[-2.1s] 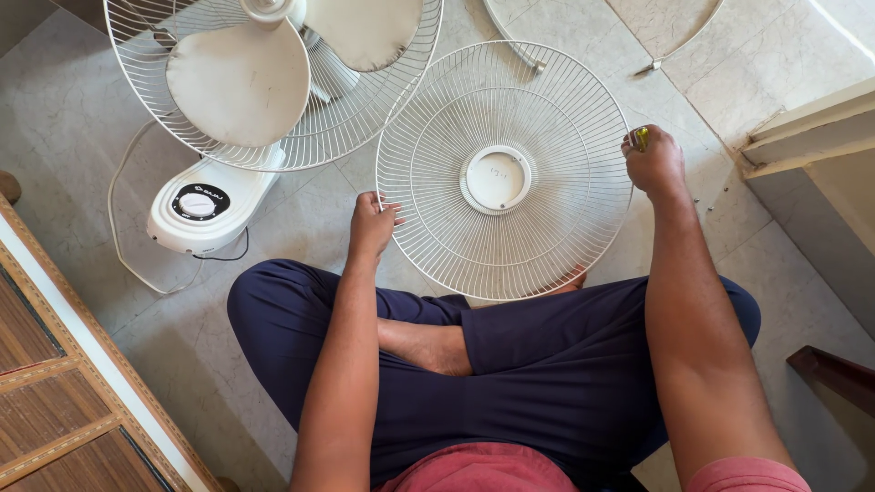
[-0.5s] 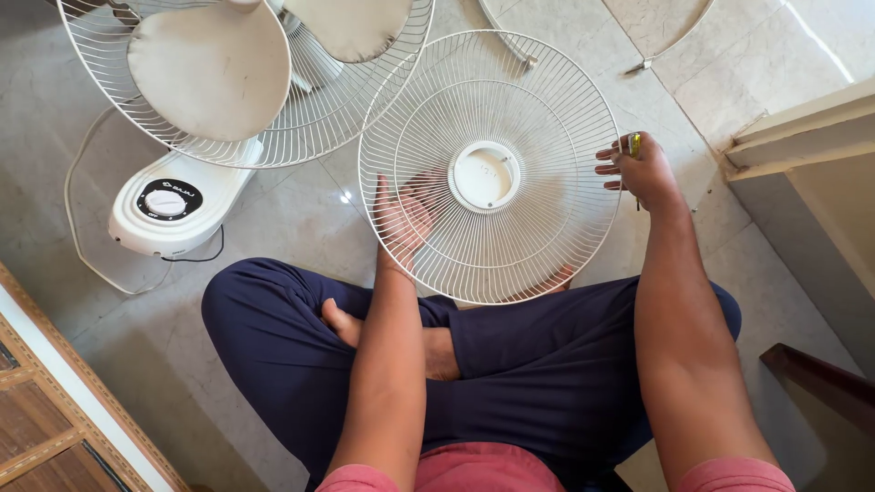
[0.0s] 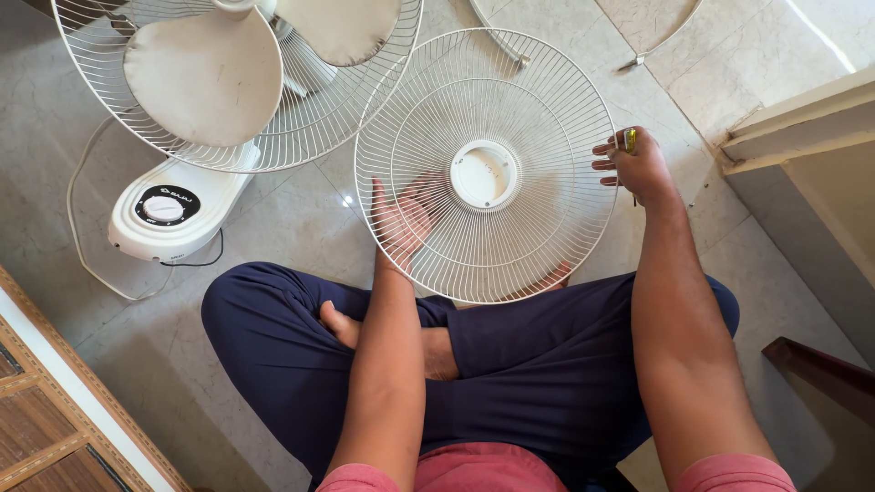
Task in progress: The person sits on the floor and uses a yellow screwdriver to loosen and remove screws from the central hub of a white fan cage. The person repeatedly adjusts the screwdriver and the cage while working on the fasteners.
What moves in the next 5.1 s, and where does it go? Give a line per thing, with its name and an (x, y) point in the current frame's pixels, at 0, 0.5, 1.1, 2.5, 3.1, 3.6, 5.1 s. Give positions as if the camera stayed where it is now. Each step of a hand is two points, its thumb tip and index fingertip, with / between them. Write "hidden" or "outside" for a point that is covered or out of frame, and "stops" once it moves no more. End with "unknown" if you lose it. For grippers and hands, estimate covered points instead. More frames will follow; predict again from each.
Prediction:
white wire fan cage: (485, 171) (489, 168) (508, 162) (491, 174) stops
yellow screwdriver: (630, 142) (636, 142) (616, 158) (636, 136) (632, 136) (713, 127) (530, 156)
left hand: (372, 177)/(432, 172) (373, 176)/(395, 170) (387, 200)/(399, 181) (385, 207)/(393, 190) (383, 209)/(386, 196) stops
right hand: (612, 152)/(612, 142) (617, 151)/(619, 140) (610, 143)/(591, 155) (613, 135)/(612, 128) (611, 129)/(610, 126) (752, 96)/(716, 112) (519, 162)/(524, 157)

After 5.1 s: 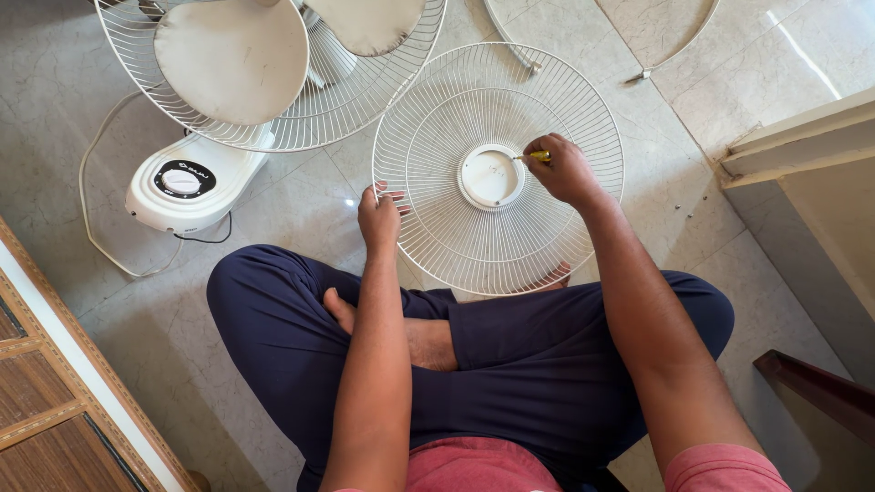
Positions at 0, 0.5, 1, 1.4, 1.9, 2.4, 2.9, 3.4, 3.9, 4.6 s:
yellow screwdriver: (536, 156) (536, 151) (698, 119) (756, 212) (701, 214) (678, 175) (469, 226) (483, 222) (512, 206) (506, 208)
left hand: (385, 197)/(388, 184) (383, 197)/(387, 185) (380, 200)/(379, 187) (394, 197)/(359, 184) (435, 230)/(413, 206) (468, 234)/(472, 232) (452, 224)/(465, 227) (449, 222)/(459, 220) stops
right hand: (525, 161)/(529, 156) (523, 153)/(527, 150) (686, 111)/(688, 117) (738, 188)/(744, 207) (697, 217)/(702, 214) (663, 182)/(672, 176) (458, 229)/(461, 218) (465, 222)/(462, 212) (520, 195)/(513, 196) (509, 200)/(505, 199)

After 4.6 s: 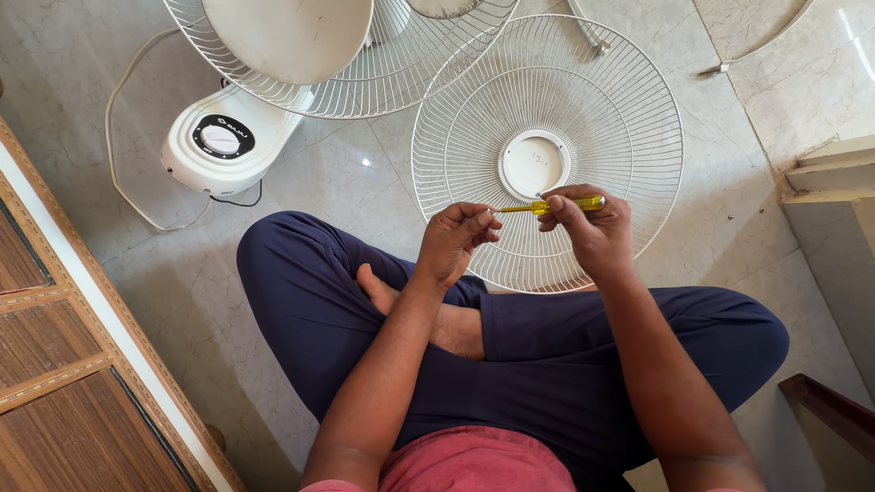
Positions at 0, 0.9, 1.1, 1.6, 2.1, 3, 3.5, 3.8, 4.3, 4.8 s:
yellow screwdriver: (550, 206) (563, 184) (567, 165) (553, 149) (547, 150) (535, 152) stops
small metal screw: (494, 210) (509, 186) (521, 167) (510, 153) stops
left hand: (483, 216)/(488, 211) (462, 197)/(471, 199) (424, 186)/(421, 178) (420, 181)/(418, 176) (418, 180)/(415, 176) (430, 180)/(420, 176) stops
right hand: (555, 199)/(549, 196) (576, 175)/(568, 176) (576, 157)/(572, 159) (552, 139)/(551, 146) (544, 141)/(546, 145) (522, 149)/(530, 148) stops

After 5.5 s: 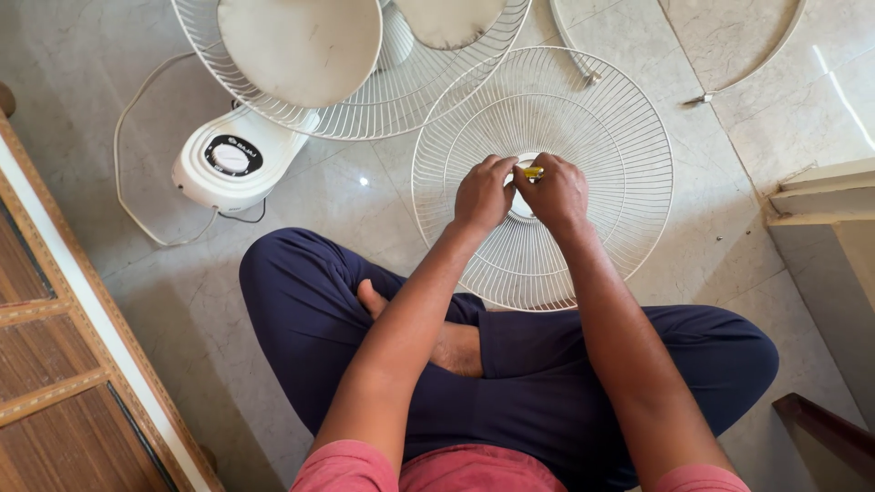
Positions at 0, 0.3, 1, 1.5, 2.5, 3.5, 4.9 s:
yellow screwdriver: (532, 172) (530, 173) (533, 164) (521, 172) (653, 149) (591, 177) (563, 196)
left hand: (512, 185)/(514, 158) (513, 182)/(519, 175) (507, 168)/(506, 154) (521, 183)/(523, 165) (457, 156)/(434, 122) (429, 201)/(423, 197) (431, 203)/(426, 198)
right hand: (514, 170)/(535, 175) (513, 173)/(538, 177) (522, 164)/(544, 162) (522, 177)/(527, 165) (696, 115)/(668, 135) (602, 154)/(598, 172) (558, 189)/(564, 197)

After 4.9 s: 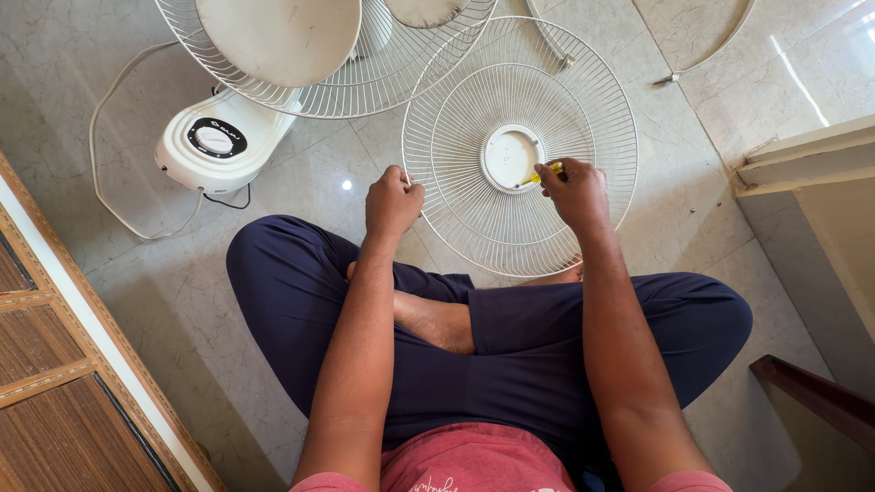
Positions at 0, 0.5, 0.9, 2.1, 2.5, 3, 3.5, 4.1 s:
white wire fan cage: (517, 152) (517, 151) (518, 154) (533, 157) (537, 158) (528, 165) (525, 165) (521, 164)
yellow screwdriver: (544, 174) (546, 176) (551, 177) (580, 172) (562, 174) (568, 177) (551, 178) (545, 189)
left hand: (416, 187)/(412, 182) (416, 188)/(412, 185) (422, 186)/(415, 185) (511, 206)/(517, 184) (521, 200)/(520, 192) (518, 208)/(517, 197) (518, 210)/(516, 199) (514, 204)/(521, 193)
right hand: (539, 166)/(545, 175) (539, 171)/(551, 165) (550, 166)/(557, 171) (583, 155)/(590, 167) (564, 155)/(575, 167) (570, 148)/(586, 174) (546, 159)/(563, 171) (532, 190)/(548, 183)

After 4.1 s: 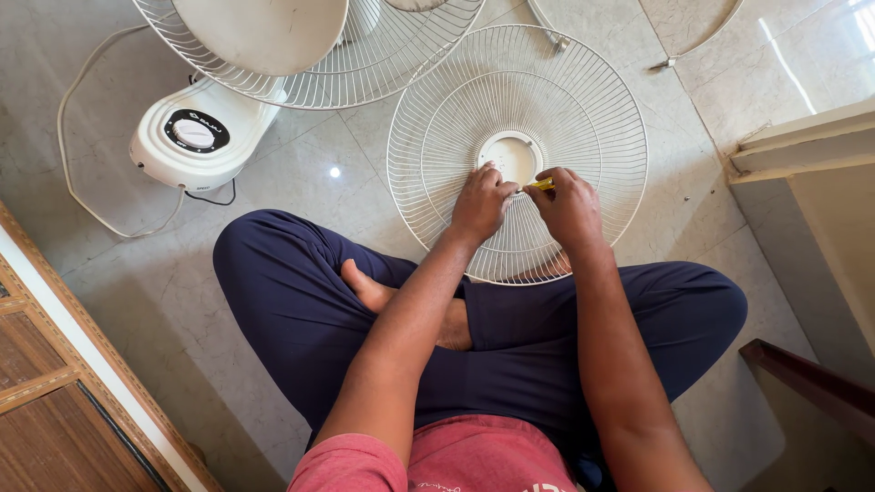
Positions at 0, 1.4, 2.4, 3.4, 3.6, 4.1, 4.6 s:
yellow screwdriver: (540, 184) (550, 182) (569, 176) (558, 183) (557, 184) stops
left hand: (508, 199)/(515, 188) (506, 200)/(506, 196) (432, 175)/(420, 156) (429, 179)/(419, 161) stops
right hand: (526, 186)/(543, 179) (544, 166)/(548, 181) (550, 167)/(558, 180) (551, 165)/(556, 180) (551, 166)/(556, 180) (545, 180)/(559, 183) (541, 192)/(559, 186)

